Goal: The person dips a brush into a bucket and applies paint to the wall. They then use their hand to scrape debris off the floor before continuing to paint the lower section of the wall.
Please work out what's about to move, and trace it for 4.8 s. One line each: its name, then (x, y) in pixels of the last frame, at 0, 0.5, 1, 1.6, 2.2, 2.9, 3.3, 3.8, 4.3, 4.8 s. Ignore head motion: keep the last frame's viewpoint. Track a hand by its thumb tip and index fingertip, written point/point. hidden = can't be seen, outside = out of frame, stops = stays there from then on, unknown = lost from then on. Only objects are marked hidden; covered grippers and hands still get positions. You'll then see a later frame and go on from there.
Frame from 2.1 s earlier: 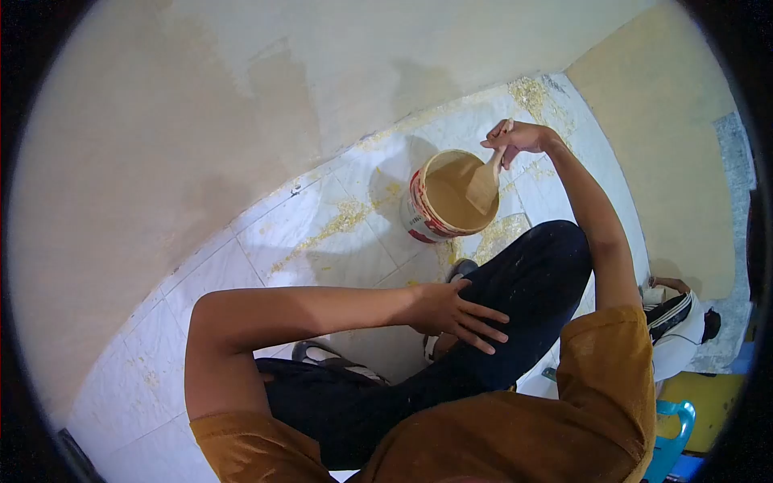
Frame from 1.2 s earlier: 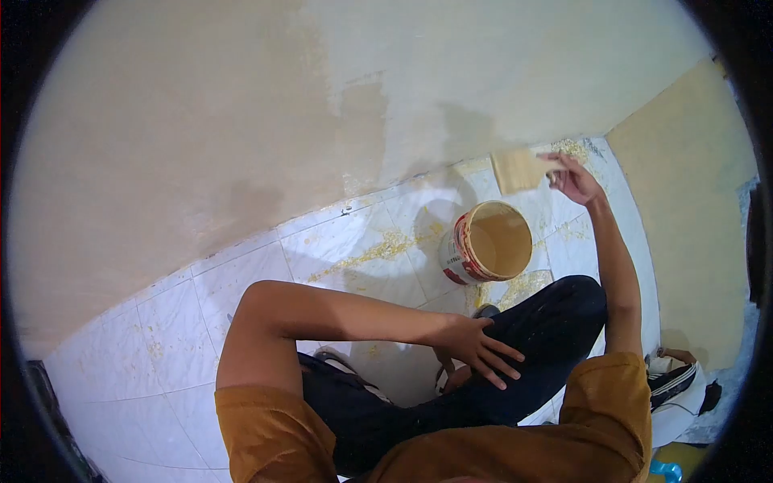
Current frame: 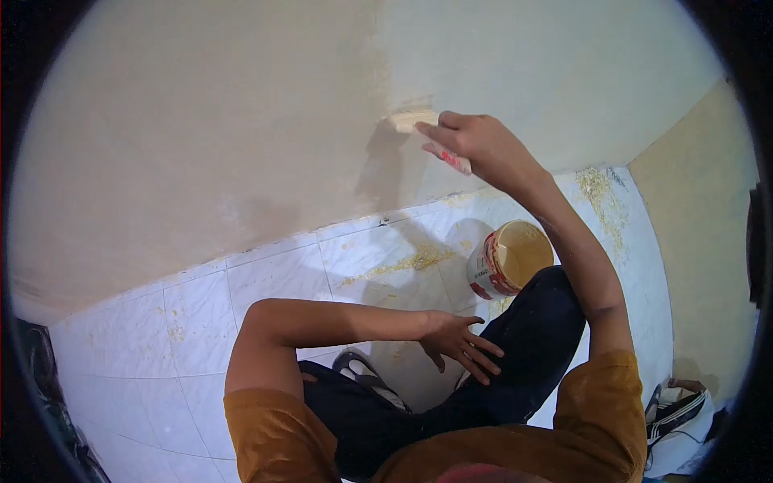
wide paintbrush: (428, 133) (432, 44) (407, 156) outside (418, 151) (388, 33) (404, 128) outside (399, 163) (485, 7)
left hand: (440, 373)/(484, 384) (439, 373)/(479, 384) (449, 367)/(488, 386) (488, 349)/(502, 386) (490, 353)/(506, 389) stops
right hand: (441, 145)/(424, 128) (448, 90)/(430, 49) (421, 187)/(403, 163) outside (438, 166)/(417, 148) (404, 74)/(381, 49) (428, 150)/(425, 148) (438, 8)/outside (415, 197)/(419, 190) (476, 34)/(478, 25)

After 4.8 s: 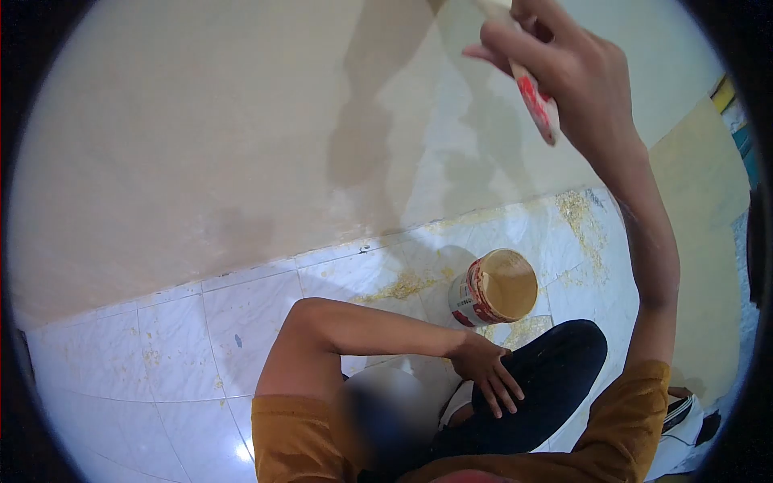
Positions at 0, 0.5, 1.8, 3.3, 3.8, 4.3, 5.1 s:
wide paintbrush: (507, 36) (391, 224) (461, 177) (435, 224) (473, 169) (425, 225) (442, 201)
left hand: (480, 385)/(498, 417) (464, 371)/(489, 376) (453, 376)/(426, 337) (464, 398)/(436, 351) (457, 397)/(427, 351) (457, 402)/(427, 354) (451, 400)/(420, 354)
right hand: (494, 64)/(499, 55) (388, 245)/(393, 238) (456, 194)/(459, 193) (436, 229)/(429, 231) (481, 180)/(467, 185) (428, 232)/(419, 234) (449, 214)/(437, 217)

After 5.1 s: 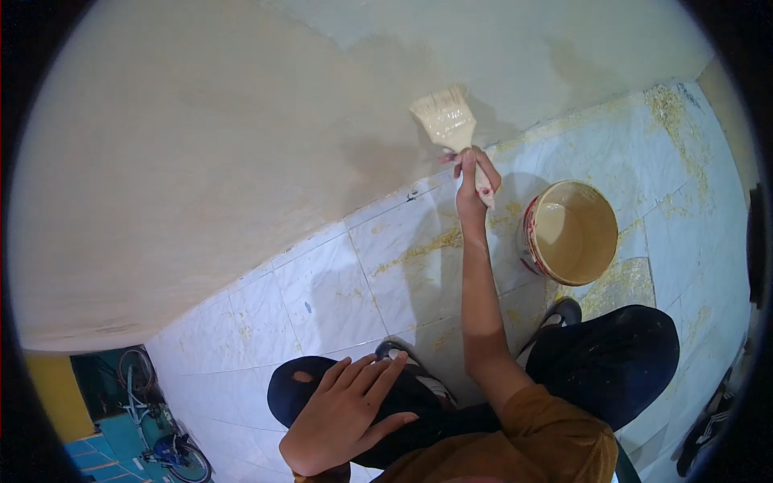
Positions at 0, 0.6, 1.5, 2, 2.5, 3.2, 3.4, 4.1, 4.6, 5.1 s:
wide paintbrush: (455, 135) (464, 151) (386, 159) (332, 146) (403, 173) (396, 166) (416, 177) (408, 146) (460, 155) (456, 157)
left hand: (417, 416)/(400, 355) (418, 428)/(404, 364) (403, 417)/(387, 355) (398, 420)/(381, 358) (403, 433)/(390, 370) (396, 426)/(385, 369) (398, 431)/(389, 374) (400, 436)/(385, 370) (406, 443)/(391, 373) (407, 433)/(392, 367)
right hand: (467, 150)/(455, 157) (462, 152)/(459, 161) (381, 165)/(384, 172) (335, 172)/(335, 178) (399, 176)/(400, 187) (402, 180)/(394, 182) (414, 170)/(410, 186) (408, 161)/(402, 172) (456, 149)/(452, 164) (468, 161)/(460, 179)

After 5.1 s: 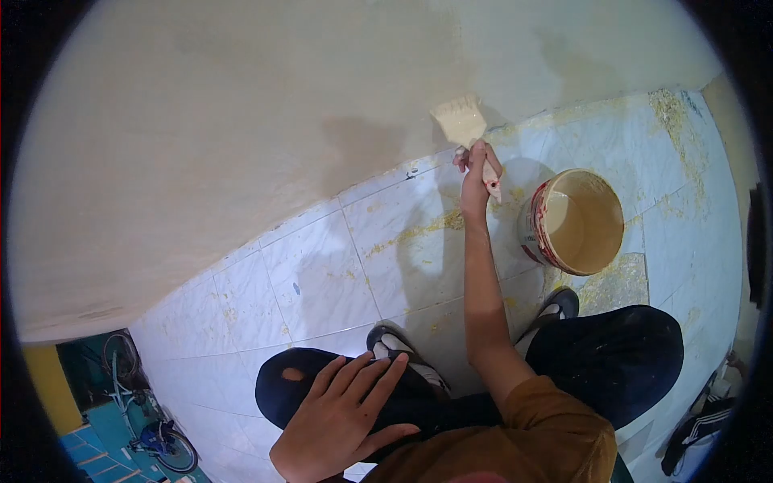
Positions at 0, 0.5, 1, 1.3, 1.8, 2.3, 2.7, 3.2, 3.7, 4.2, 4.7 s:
wide paintbrush: (467, 135) (473, 124) (469, 141) (472, 163) (465, 130) (471, 163) (469, 94) (467, 157) (472, 140) (468, 158) (471, 136)
right hand: (479, 140)/(469, 159) (474, 122)/(467, 145) (478, 148)/(465, 160) (473, 159)/(465, 175) (478, 137)/(462, 151) (472, 157)/(465, 173) (472, 92)/(462, 122) (476, 162)/(464, 173) (475, 136)/(466, 157) (472, 160)/(461, 173) (476, 132)/(465, 154)

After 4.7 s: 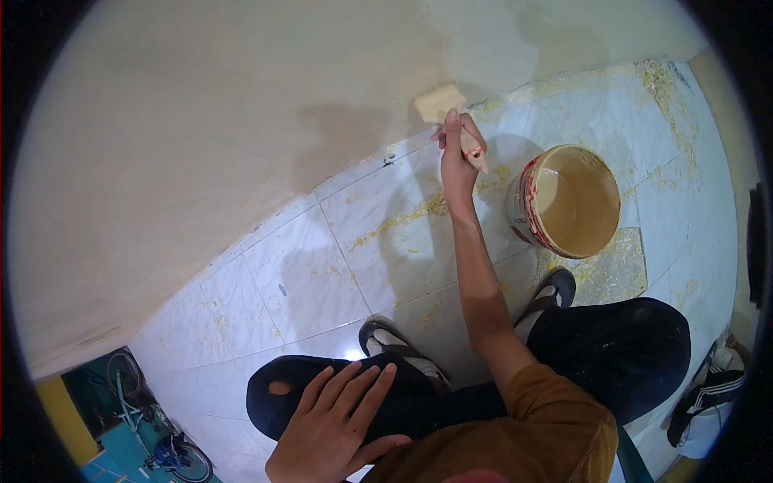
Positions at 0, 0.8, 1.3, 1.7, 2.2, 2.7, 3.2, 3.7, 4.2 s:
wide paintbrush: (448, 116) (456, 145) (454, 97) (455, 147) (459, 101) (434, 153) (624, 199) (592, 209) hidden
left hand: (404, 439)/(388, 369) (403, 435)/(387, 366) (403, 432)/(386, 364) (406, 440)/(389, 374) (409, 446)/(384, 373) (413, 452)/(394, 384) outside/(327, 474) outside unknown
right hand: (453, 112)/(443, 136) (458, 143)/(452, 160) (468, 110)/(460, 124) (461, 145)/(450, 158) (474, 119)/(464, 130) (438, 142)/(441, 169) (588, 226)/(612, 216) (585, 216)/(592, 213) unknown

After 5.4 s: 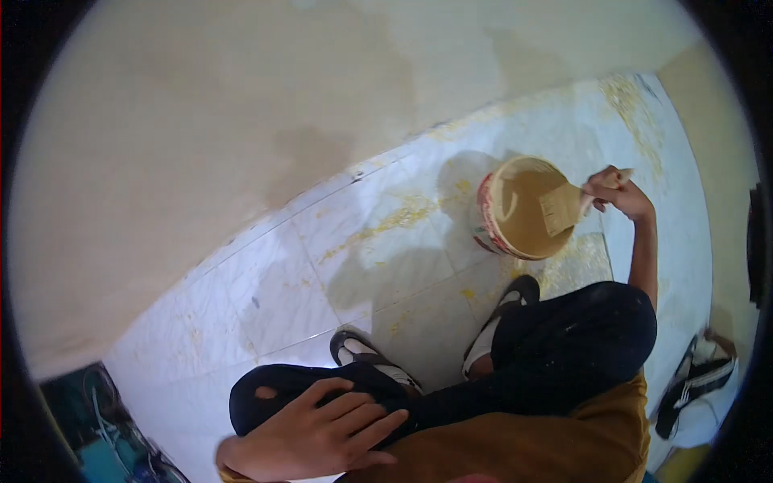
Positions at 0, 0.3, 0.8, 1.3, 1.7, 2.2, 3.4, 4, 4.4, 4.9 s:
wide paintbrush: (575, 202) (574, 197) (581, 203) (618, 206) (558, 205) (429, 164) (421, 163) (416, 142) (415, 142) (423, 158)
red and white paint bucket: (524, 209) (524, 209) (527, 208) (562, 201) stops
left hand: (390, 461)/(405, 412) (441, 334)/(434, 292) (494, 255)/(497, 217) (538, 243)/(536, 212) (437, 232)/(438, 236) (360, 346)/(357, 357) stops
right hand: (585, 187)/(590, 196) (585, 182)/(594, 197) (590, 185)/(595, 204) (628, 196)/(628, 216) (580, 225)/(569, 227) (428, 173)/(424, 178) (419, 167)/(414, 174) (414, 146)/(409, 154) (414, 153)/(411, 158) (421, 159)/(418, 171)

